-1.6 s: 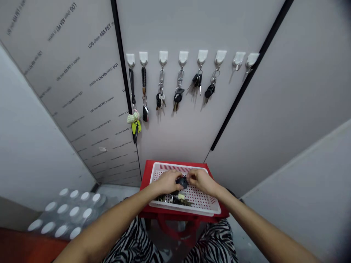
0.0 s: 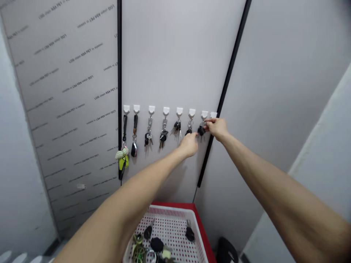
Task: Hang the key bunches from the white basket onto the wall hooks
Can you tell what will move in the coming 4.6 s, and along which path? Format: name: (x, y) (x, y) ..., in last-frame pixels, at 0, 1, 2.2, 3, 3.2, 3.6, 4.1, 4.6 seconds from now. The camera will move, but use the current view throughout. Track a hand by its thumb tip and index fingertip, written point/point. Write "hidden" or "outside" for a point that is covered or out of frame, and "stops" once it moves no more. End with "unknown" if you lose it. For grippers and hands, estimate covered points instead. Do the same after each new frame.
keychain with green bow and neon tag: (123, 153) (123, 153) (123, 153) (123, 153) (123, 153) (123, 153) (123, 153) (124, 125)
black car fob with leather strap: (134, 141) (134, 141) (134, 141) (134, 141) (134, 141) (134, 141) (134, 141) (134, 129)
bunch of large black keys: hidden (157, 236) (213, 136) (212, 133) stops
left hand: (196, 145)/(199, 137) (148, 230)/(151, 231) (208, 165)/(210, 161) (191, 176)/(194, 172) (176, 183)/(178, 179) (157, 184)/(154, 166) (167, 149)/(156, 120) (131, 141)/(122, 129)
right hand: (207, 123)/(205, 122) (154, 239)/(153, 235) (217, 128)/(218, 131) (214, 125)/(215, 126) unknown

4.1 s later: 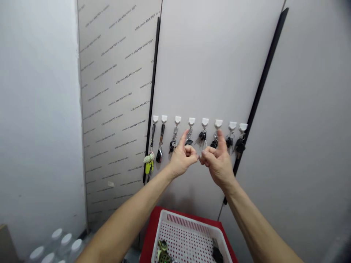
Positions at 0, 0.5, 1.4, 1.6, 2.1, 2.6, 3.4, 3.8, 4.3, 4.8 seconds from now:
keychain with green bow and neon tag: (149, 159) (153, 133) (150, 143) (150, 136) (160, 187) (167, 205) (181, 245) stops
black car fob with leather strap: (160, 148) (161, 137) (160, 132) (159, 124) (173, 179) hidden hidden hidden hidden hidden
black and silver keys on metal clip: (173, 142) (173, 142) (176, 131) (177, 125) (193, 212) (205, 243) hidden hidden hidden hidden
black and brass keys on metal clip: (189, 140) (189, 140) (189, 140) (189, 140) (189, 140) (189, 140) (191, 142) (196, 124) (194, 207) (205, 244)
small bunch of black-headed keys: (203, 137) (203, 137) (203, 137) (203, 137) (203, 137) (203, 137) (203, 133) (204, 121) (200, 202) (211, 245)
left hand: (199, 157)/(187, 131) (160, 147)/(153, 136) (155, 124)/(157, 122) (153, 115)/(154, 111) (173, 165)/(174, 159) (195, 238)/(209, 237) (192, 146)/(190, 145) (196, 122)/(194, 123) (192, 205)/(194, 203) (203, 246)/(202, 240)
right hand: (204, 152)/(219, 132) (183, 155)/(183, 151) (178, 122)/(176, 124) (180, 116)/(178, 118) (187, 198)/(190, 204) (198, 224)/(201, 235) (207, 136)/(205, 136) (210, 122)/(207, 123) (206, 201)/(205, 207) (218, 240)/(213, 240)

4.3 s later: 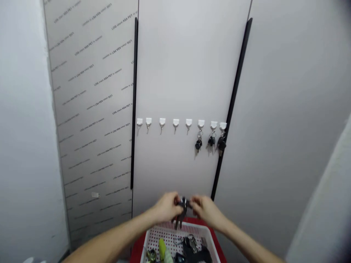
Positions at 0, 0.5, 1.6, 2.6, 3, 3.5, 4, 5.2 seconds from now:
keychain with green bow and neon tag: (164, 251) (164, 251) (164, 251) (164, 251) (164, 251) (164, 251) (164, 251) (162, 240)
black and brass keys on metal clip: (180, 210) (194, 246) hidden hidden hidden hidden hidden hidden
small bunch of black-headed keys: (187, 204) (199, 246) hidden hidden hidden hidden hidden hidden
black keys on ring and short clasp: (199, 144) (199, 144) (210, 133) (183, 222) (178, 240) hidden hidden hidden
black keys on small ring: (212, 141) (212, 141) (216, 134) (187, 215) (180, 236) hidden hidden hidden
bunch of large black keys: (222, 144) (222, 144) (223, 139) (193, 220) (185, 238) hidden hidden hidden
left hand: (178, 208)/(180, 206) (190, 249)/(190, 243) (220, 138)/(219, 138) (182, 231)/(188, 230) (173, 246)/(180, 245) (170, 145)/(175, 165) (170, 161)/(173, 183) (166, 242)/(170, 233)
right hand: (191, 202)/(191, 209) (204, 240)/(200, 240) (226, 134)/(224, 136) (188, 222)/(189, 218) (185, 241)/(184, 242) (201, 148)/(197, 168) (186, 162)/(186, 181) outside/(172, 256)

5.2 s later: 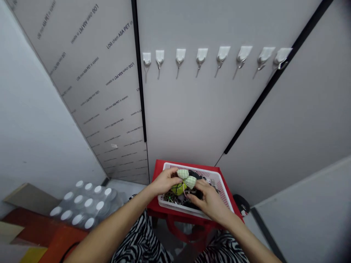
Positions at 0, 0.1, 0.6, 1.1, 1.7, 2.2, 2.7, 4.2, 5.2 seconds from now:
keychain with green bow and neon tag: (183, 182) (183, 179) (179, 168) (175, 159) (177, 158) (197, 167) (174, 154) (147, 115) (148, 115)
left hand: (183, 182)/(187, 175) (183, 178)/(186, 172) (179, 163)/(179, 158) (171, 153)/(177, 155) (176, 153)/(176, 150) (194, 154)/(199, 150) (180, 127)/(181, 134) (143, 80)/(148, 89) (167, 143)/(170, 140)
right hand: (189, 196)/(188, 191) (188, 197)/(186, 189) (196, 186)/(191, 179) (206, 182)/(202, 176) (209, 164)/(211, 167) (192, 146)/(200, 151) (177, 117)/(177, 115) (143, 70)/(147, 67) (194, 172)/(191, 170)

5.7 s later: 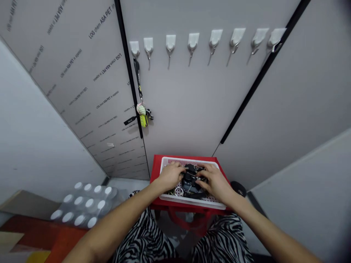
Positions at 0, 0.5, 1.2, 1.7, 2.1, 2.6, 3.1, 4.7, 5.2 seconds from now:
black car fob with leather strap: hidden hidden (196, 181) (210, 143) (183, 157) (168, 140) (156, 95) (152, 97) (152, 97)
left hand: (182, 176)/(185, 174) (184, 182)/(188, 174) (180, 171)/(184, 167) (198, 170)/(204, 180) (171, 141)/(174, 142) (160, 112)/(165, 121) (148, 61)/(153, 69) (175, 160)/(180, 157) (184, 179)/(187, 178)
right hand: (198, 182)/(196, 178) (198, 193)/(193, 181) (199, 187)/(202, 184) (206, 143)/(208, 144) (187, 155)/(188, 152) (161, 108)/(162, 115) (143, 56)/(146, 64) (195, 160)/(190, 156) unknown

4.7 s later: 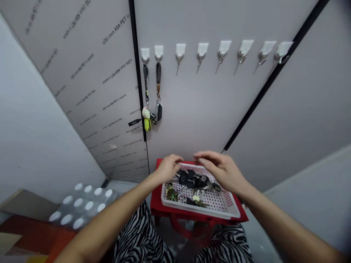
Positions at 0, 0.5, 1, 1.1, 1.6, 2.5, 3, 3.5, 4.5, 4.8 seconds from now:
black and brass keys on metal clip: hidden hidden hidden hidden hidden (192, 163) (180, 91) (177, 85) (175, 90) (175, 90)
left hand: (181, 165)/(185, 162) (188, 185)/(191, 184) (183, 184)/(187, 182) (183, 181)/(187, 181) (182, 178)/(186, 178) (194, 162)/(196, 159) (182, 95)/(183, 96) (177, 88)/(178, 87) (189, 178)/(194, 174) (185, 170)/(189, 170)

